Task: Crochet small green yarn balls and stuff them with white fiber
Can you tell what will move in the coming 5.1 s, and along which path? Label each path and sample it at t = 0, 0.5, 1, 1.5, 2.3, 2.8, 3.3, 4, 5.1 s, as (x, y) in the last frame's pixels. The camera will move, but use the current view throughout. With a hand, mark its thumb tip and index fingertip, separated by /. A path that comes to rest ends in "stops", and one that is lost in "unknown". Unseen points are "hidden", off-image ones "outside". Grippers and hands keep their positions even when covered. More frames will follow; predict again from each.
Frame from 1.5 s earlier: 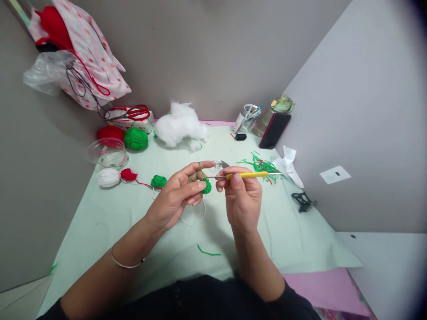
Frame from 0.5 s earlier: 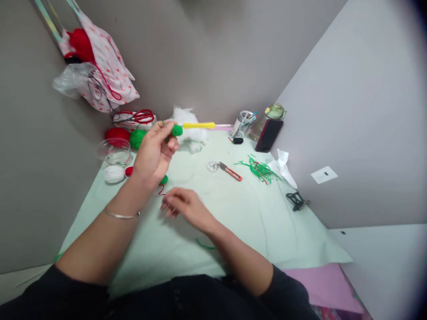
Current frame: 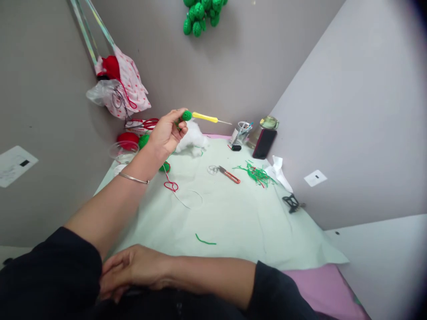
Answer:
yellow-handled crochet hook: (206, 117) (217, 166) (257, 265) (245, 242) (243, 222) (247, 257) (237, 280) (250, 235) (251, 226)
small green crochet piece: (187, 116) (199, 162) (218, 265) (217, 240) (208, 231) (205, 232) (211, 235) stops
left hand: (185, 110)/(182, 111) (203, 157)/(195, 159) (216, 238)/(216, 244) (218, 239)/(217, 216) (210, 233)/(210, 214) (205, 232)/(211, 218) (214, 233)/(215, 213) (213, 232)/(216, 212) (214, 236)/(215, 216)
right hand: (79, 296)/(98, 281) outside (232, 252)/(220, 246) (224, 235)/(219, 233) (234, 218)/(225, 223) (225, 245)/(213, 244) (217, 244)/(208, 241) (235, 230)/(227, 231) (239, 224)/(229, 227)

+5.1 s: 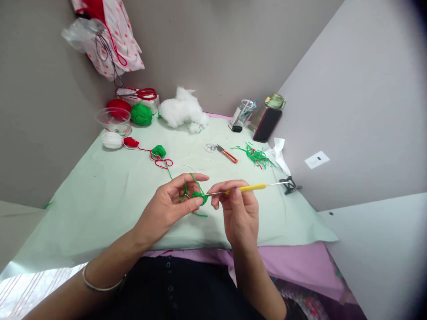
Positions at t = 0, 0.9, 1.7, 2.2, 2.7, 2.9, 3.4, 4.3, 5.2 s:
yellow-handled crochet hook: (247, 188) (242, 199) (242, 188) (243, 188) (242, 212) (224, 232) (255, 199) (246, 196) (255, 212)
small green crochet piece: (200, 198) (203, 198) (206, 199) (201, 198) (197, 198) (200, 199) (203, 199) (209, 203) (204, 200)
left hand: (205, 198)/(208, 179) (208, 195)/(208, 175) (208, 200)/(209, 180) (205, 201)/(208, 181) (198, 198)/(208, 182) (204, 200)/(212, 182) (203, 193)/(208, 179) (210, 197)/(216, 183) (206, 200)/(210, 185)
right hand: (234, 187)/(222, 190) (222, 192)/(212, 191) (227, 186)/(219, 187) (231, 187)/(222, 190) (218, 206)/(207, 202) (209, 207)/(199, 202) (239, 195)/(229, 196) (230, 193)/(221, 191) (230, 206)/(218, 201)

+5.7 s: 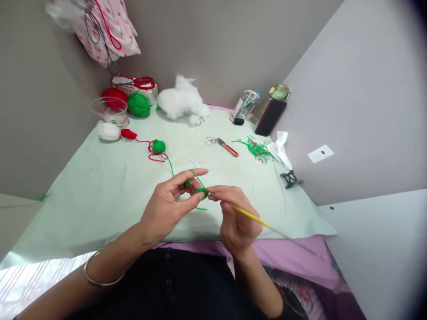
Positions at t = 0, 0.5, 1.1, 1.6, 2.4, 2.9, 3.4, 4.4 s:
yellow-handled crochet hook: (246, 213) (218, 231) (239, 207) (244, 190) (245, 181) (245, 220) (232, 223) (244, 182)
right hand: (221, 202)/(212, 198) (207, 201)/(198, 195) (214, 194)/(208, 188) (227, 185)/(219, 183) (236, 179)/(226, 185) (221, 204)/(210, 198) (213, 200)/(204, 194) (235, 180)/(226, 185)

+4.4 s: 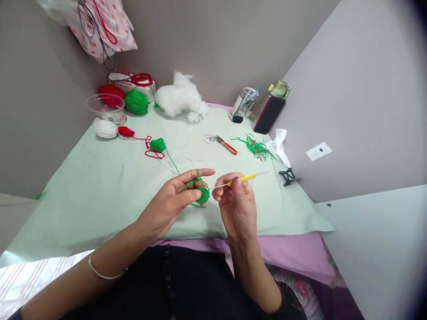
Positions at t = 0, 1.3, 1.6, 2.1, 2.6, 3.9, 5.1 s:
yellow-handled crochet hook: (243, 179) (252, 186) (255, 187) (254, 188) (252, 187) (254, 187) (254, 192)
left hand: (206, 191)/(213, 172) (207, 188)/(211, 174) (206, 188)/(211, 174) (205, 190)/(212, 176) (206, 192)/(214, 181) (205, 197)/(213, 191) (207, 194)/(212, 182)
right hand: (234, 177)/(225, 182) (238, 182)/(227, 183) (239, 183)/(228, 184) (237, 184)/(226, 187) (236, 185)/(225, 189) (234, 189)/(222, 191) (236, 190)/(226, 193)

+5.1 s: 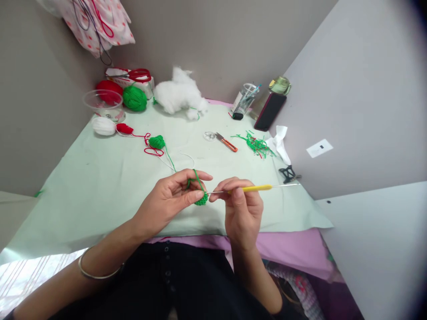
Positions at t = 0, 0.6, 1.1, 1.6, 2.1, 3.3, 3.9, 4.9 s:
yellow-handled crochet hook: (254, 188) (239, 197) (239, 185) (252, 193) (257, 199) (254, 141) (238, 146) (229, 146)
small green crochet piece: (202, 198) (204, 199) (202, 194) (199, 194) (200, 190) (243, 154) (220, 156) (209, 155)
left hand: (207, 191)/(212, 179) (208, 196)/(204, 160) (205, 192)/(202, 155) (202, 191)/(201, 158) (204, 187)/(208, 168) (172, 136)/(173, 132) (198, 124)/(210, 129) (212, 151)/(212, 138)
right hand: (236, 187)/(225, 190) (220, 192)/(210, 192) (230, 181)/(220, 183) (232, 189)/(219, 188) (231, 193)/(222, 189) (255, 134)/(251, 139) (231, 143)/(225, 145) (221, 144)/(216, 146)

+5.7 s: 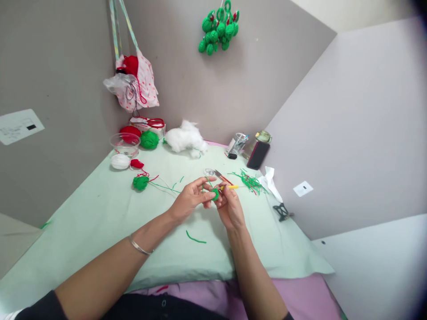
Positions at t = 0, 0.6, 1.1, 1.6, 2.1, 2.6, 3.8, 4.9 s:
yellow-handled crochet hook: (230, 188) (232, 188) (242, 194) (242, 215) (246, 212) (247, 217) (245, 216) (249, 233)
small green crochet piece: (215, 194) (216, 192) (219, 200) (210, 217) (212, 218) (203, 220) (207, 221) (202, 221)
left hand: (217, 193)/(218, 180) (218, 193)/(217, 178) (220, 199)/(223, 184) (217, 222)/(215, 191) (215, 220)/(218, 195) (207, 218)/(210, 197) (210, 221)/(211, 201) (203, 221)/(207, 203)
right hand: (225, 184)/(220, 185) (227, 185)/(221, 185) (233, 192)/(226, 192) (230, 213)/(224, 212) (238, 210)/(232, 212) (234, 215)/(224, 215) (235, 214)/(225, 215) (228, 227)/(219, 224)

